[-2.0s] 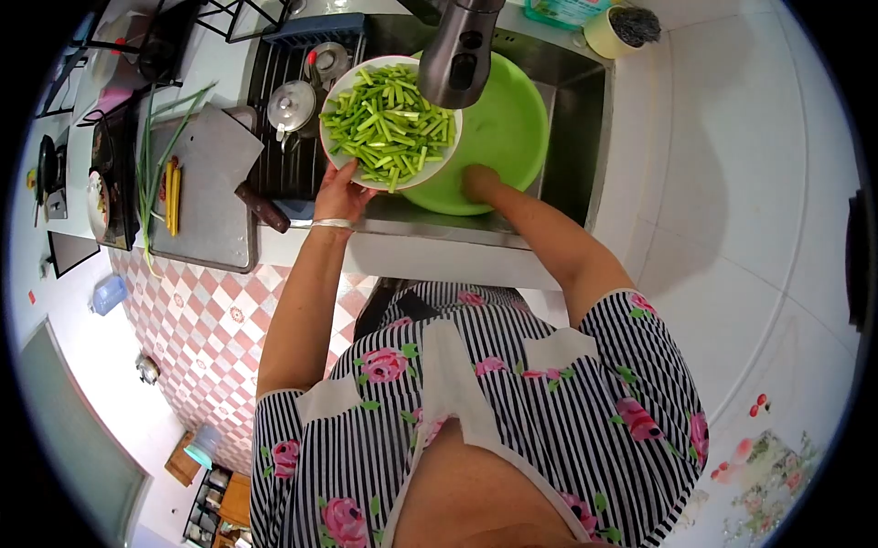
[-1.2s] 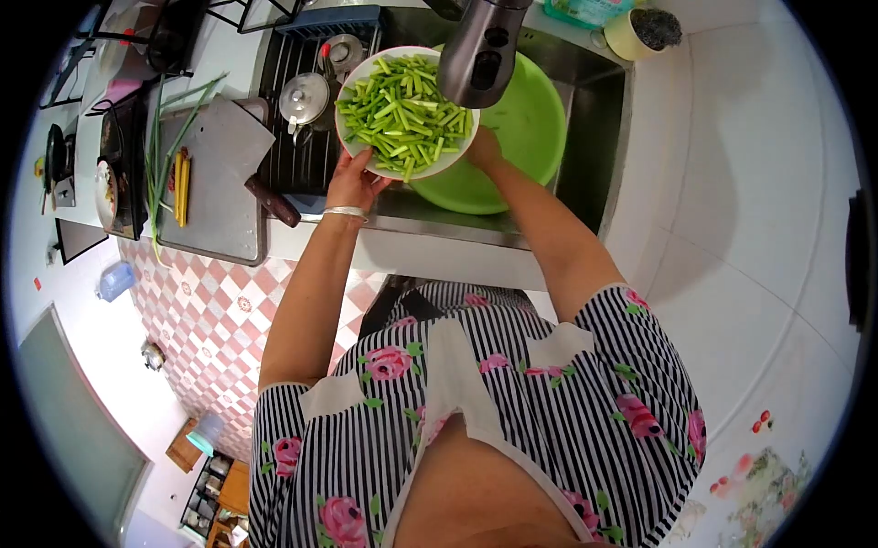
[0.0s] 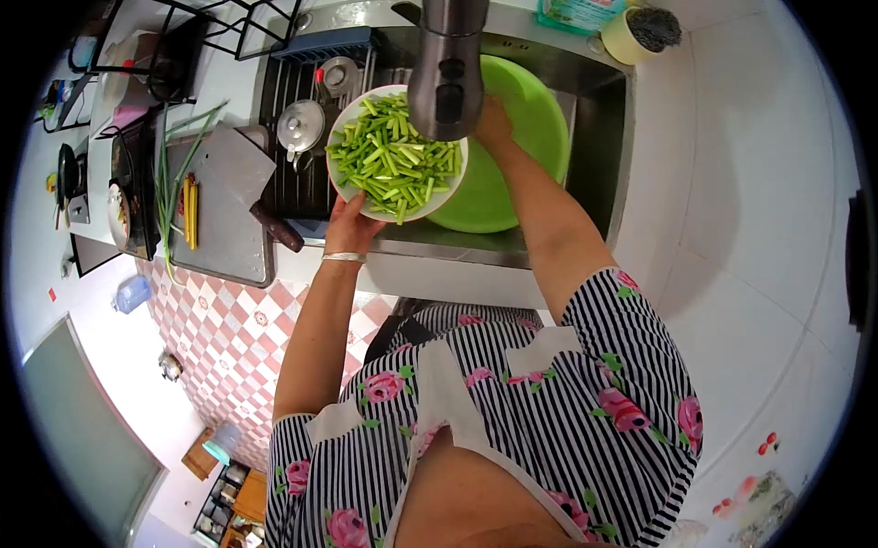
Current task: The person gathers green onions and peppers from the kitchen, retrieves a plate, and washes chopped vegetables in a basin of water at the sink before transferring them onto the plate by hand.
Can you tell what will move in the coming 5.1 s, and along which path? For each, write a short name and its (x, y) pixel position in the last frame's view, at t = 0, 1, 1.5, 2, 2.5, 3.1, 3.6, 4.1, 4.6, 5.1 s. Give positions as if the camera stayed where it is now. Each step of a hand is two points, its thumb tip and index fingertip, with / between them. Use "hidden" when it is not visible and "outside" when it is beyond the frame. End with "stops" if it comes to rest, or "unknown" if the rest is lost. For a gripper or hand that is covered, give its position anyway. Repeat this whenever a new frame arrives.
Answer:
white plate of chopped green vegetables: (397, 153) (410, 151) (406, 146) (397, 143) (403, 146) (409, 148) (394, 141) (402, 144) (413, 133) (405, 121)
left hand: (360, 190)/(359, 173) (380, 184)/(379, 167) (368, 183)/(369, 164) (360, 186)/(360, 167) (368, 185)/(368, 168) (375, 184)/(374, 166) (359, 183)/(361, 166) (367, 181)/(367, 164) (372, 170)/(374, 154) (364, 160)/(366, 142)
right hand: (464, 111)/(483, 95) (433, 144)/(423, 123) (515, 135)/(520, 126) (465, 162)/(467, 162) (483, 156)/(487, 165) (495, 112)/(491, 101) (463, 197)/(468, 197) (488, 141)/(486, 135) (492, 111)/(490, 105) (473, 197)/(476, 194)

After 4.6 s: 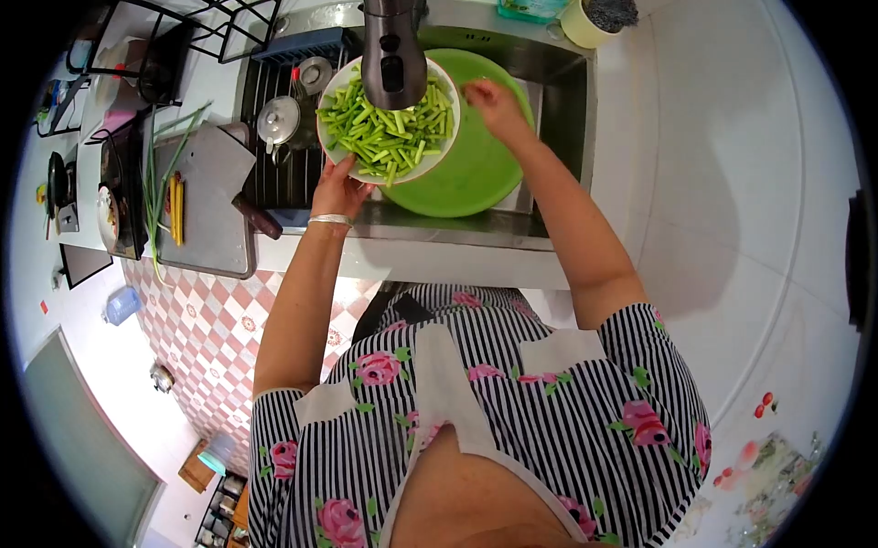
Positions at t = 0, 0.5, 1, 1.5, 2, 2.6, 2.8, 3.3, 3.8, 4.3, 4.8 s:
white plate of chopped green vegetables: (388, 119) (380, 108) (374, 108) (381, 116) (370, 108) (367, 109) (368, 110) (384, 117) (367, 104) (368, 106) (371, 110)
left hand: (350, 156)/(352, 142) (342, 145)/(344, 129) (337, 147)/(338, 129) (350, 151)/(349, 134) (335, 145)/(337, 130) (331, 146)/(333, 129) (334, 147)/(335, 132) (351, 148)/(351, 134) (331, 141)/(333, 125) (333, 142)/(333, 126) (340, 146)/(340, 130)
right hand: (463, 96)/(462, 92) (450, 184)/(453, 181) (448, 176)/(446, 174) (407, 102)/(406, 91) (447, 147)/(455, 131) (420, 149)/(423, 145) (438, 148)/(437, 151) (399, 102)/(391, 105) (465, 122)/(479, 104) (464, 128)/(462, 126) (394, 84)/(389, 71)

